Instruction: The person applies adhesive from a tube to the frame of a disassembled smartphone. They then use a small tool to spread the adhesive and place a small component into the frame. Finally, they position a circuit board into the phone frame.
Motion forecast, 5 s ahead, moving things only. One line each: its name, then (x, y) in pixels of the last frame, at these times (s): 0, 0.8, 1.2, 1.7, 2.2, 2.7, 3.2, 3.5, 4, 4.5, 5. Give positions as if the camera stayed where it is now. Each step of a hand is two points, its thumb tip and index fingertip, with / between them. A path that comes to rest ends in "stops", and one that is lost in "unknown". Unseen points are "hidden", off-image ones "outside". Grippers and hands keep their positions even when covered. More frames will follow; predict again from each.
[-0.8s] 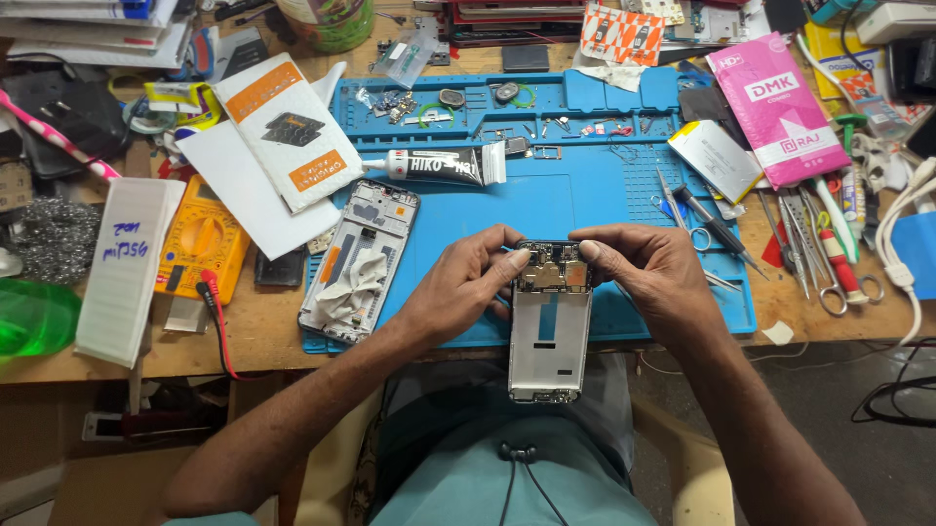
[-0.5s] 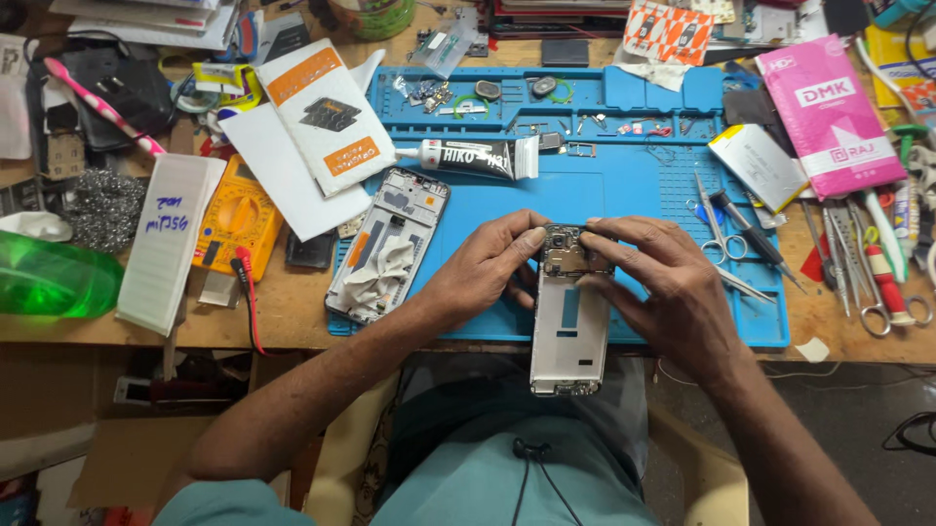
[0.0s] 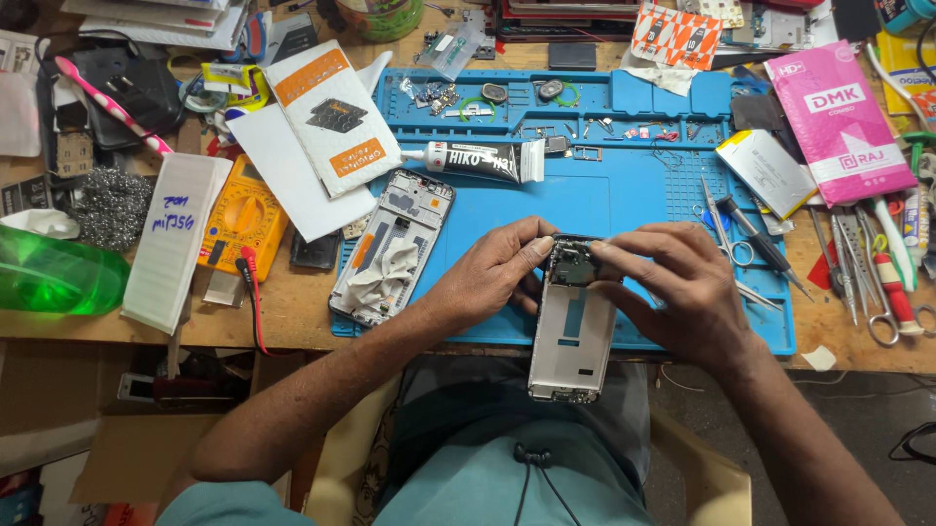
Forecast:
silver phone frame with rectangular cutouts: (575, 320) (574, 321) (578, 321) (578, 320) (575, 320) (577, 320) (575, 321) (574, 320) (577, 321) (581, 319) (574, 288)
phone circuit board: (579, 263) (651, 251) (657, 253) (583, 259) (579, 258) (581, 259) (579, 263) (580, 261) (582, 259) (584, 259) (585, 224)
left hand: (549, 242)/(565, 256) (545, 242)/(559, 252) (544, 246)/(558, 251) (545, 246)/(559, 250) (543, 245)/(558, 250) (546, 246)/(560, 253) (549, 249)/(561, 256) (549, 246)/(561, 255) (548, 244)/(559, 255) (548, 246)/(560, 255) (552, 213)/(562, 220)
right hand: (604, 285)/(598, 247) (681, 243)/(661, 226) (653, 286)/(658, 231) (594, 299)/(593, 252) (593, 291)/(588, 257) (587, 293)/(588, 255) (576, 291)/(582, 251) (573, 295)/(581, 250) (572, 289)/(579, 247) (574, 290)/(581, 249) (614, 232)/(621, 180)

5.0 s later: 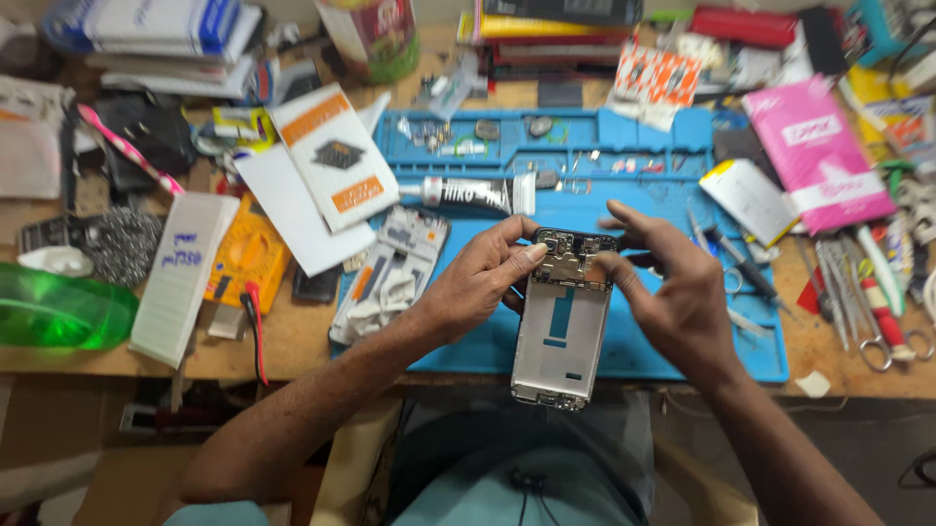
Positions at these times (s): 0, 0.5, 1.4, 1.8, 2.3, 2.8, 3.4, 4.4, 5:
silver phone frame with rectangular cutouts: (563, 320) (565, 230) (574, 236) (573, 229) (571, 229) (573, 225) (537, 292) stops
phone circuit board: (572, 259) (576, 169) (564, 184) (565, 178) (565, 181) (579, 167) (654, 221) stops
left hand: (540, 248)/(551, 254) (557, 150)/(568, 145) (524, 152)/(557, 146) (521, 149)/(555, 139) (531, 155)/(556, 138) (554, 205)/(566, 133) (572, 258)/(592, 241) (400, 374)/(382, 313) (369, 331)/(351, 292)
right hand: (598, 267)/(604, 218) (617, 144)/(600, 146) (573, 194)/(550, 163) (567, 193)/(550, 161) (568, 200)/(550, 164) (593, 174)/(588, 143) (700, 206)/(694, 201) (709, 332)/(715, 311) (748, 313)/(748, 299)

